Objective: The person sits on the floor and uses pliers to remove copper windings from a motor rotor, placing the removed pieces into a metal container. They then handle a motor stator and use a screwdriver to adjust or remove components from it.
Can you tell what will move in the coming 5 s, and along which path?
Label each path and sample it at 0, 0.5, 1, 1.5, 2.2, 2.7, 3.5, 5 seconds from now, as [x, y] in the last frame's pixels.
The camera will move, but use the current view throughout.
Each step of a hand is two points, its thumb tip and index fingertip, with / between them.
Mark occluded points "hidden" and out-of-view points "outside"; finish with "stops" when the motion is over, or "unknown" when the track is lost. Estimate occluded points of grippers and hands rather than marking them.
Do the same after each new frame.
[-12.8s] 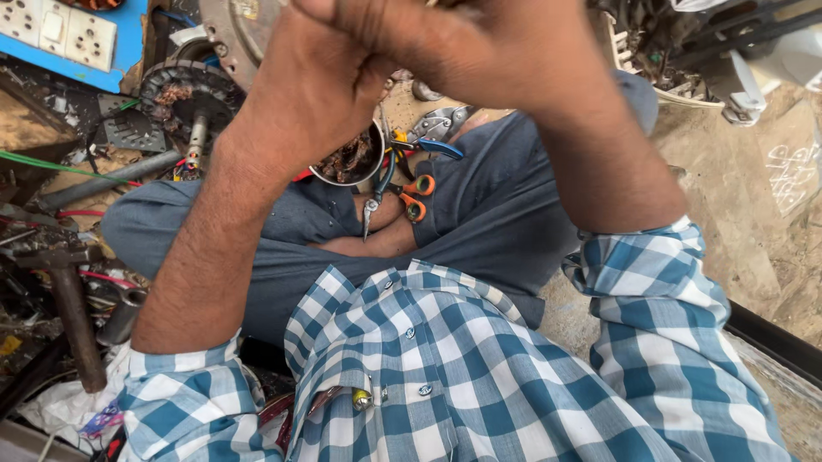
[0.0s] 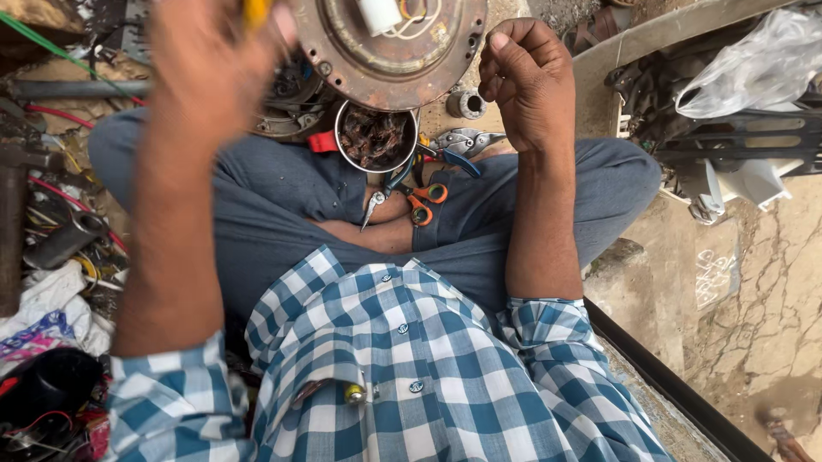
green-handled screwdriver: [257, 13] [358, 63] [351, 68] [346, 73] [352, 110] [370, 125] [196, 142] [299, 16]
round metal motor housing with white capacitor: [389, 28] [390, 10] [388, 10] [390, 20] [390, 21] stops
left hand: [283, 19]/outside [326, 70]/[329, 51] [310, 62]/[328, 48] [329, 59]/[317, 63] [333, 79]/[335, 62] [370, 144]/[360, 109] [255, 108]/[251, 100] [322, 38]/[304, 24]
right hand: [499, 40]/[499, 44] [477, 34]/[488, 36] [474, 35]/[488, 38] [475, 34]/[489, 39] [475, 34]/[488, 39] [409, 115]/[377, 136] [345, 77]/[351, 46] [385, 134]/[389, 125]

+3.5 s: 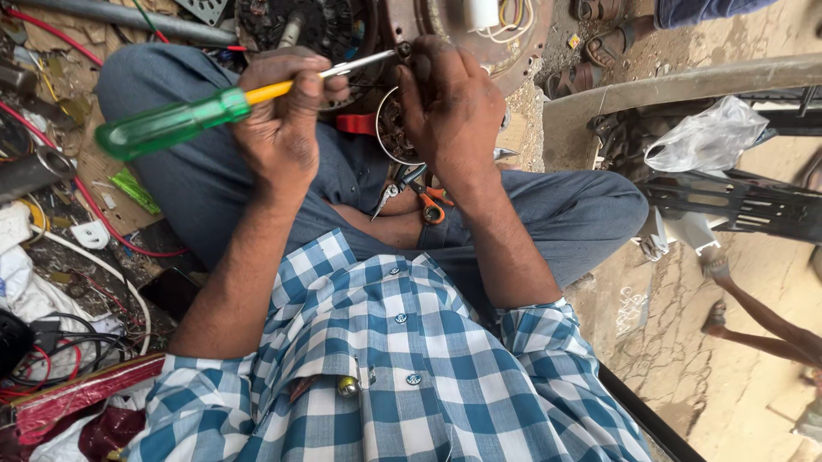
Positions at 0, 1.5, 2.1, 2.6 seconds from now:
green-handled screwdriver: [244, 99] [395, 1] [502, 21] [513, 37]
round metal motor housing with white capacitor: [482, 28] [482, 28] [496, 51] [464, 36]
left hand: [315, 78]/[311, 69] [410, 28]/[398, 10] [448, 47]/[449, 14] [389, 43]/[410, 39]
right hand: [402, 69]/[418, 42] [416, 132]/[419, 124] [508, 39]/outside outside/[545, 15]

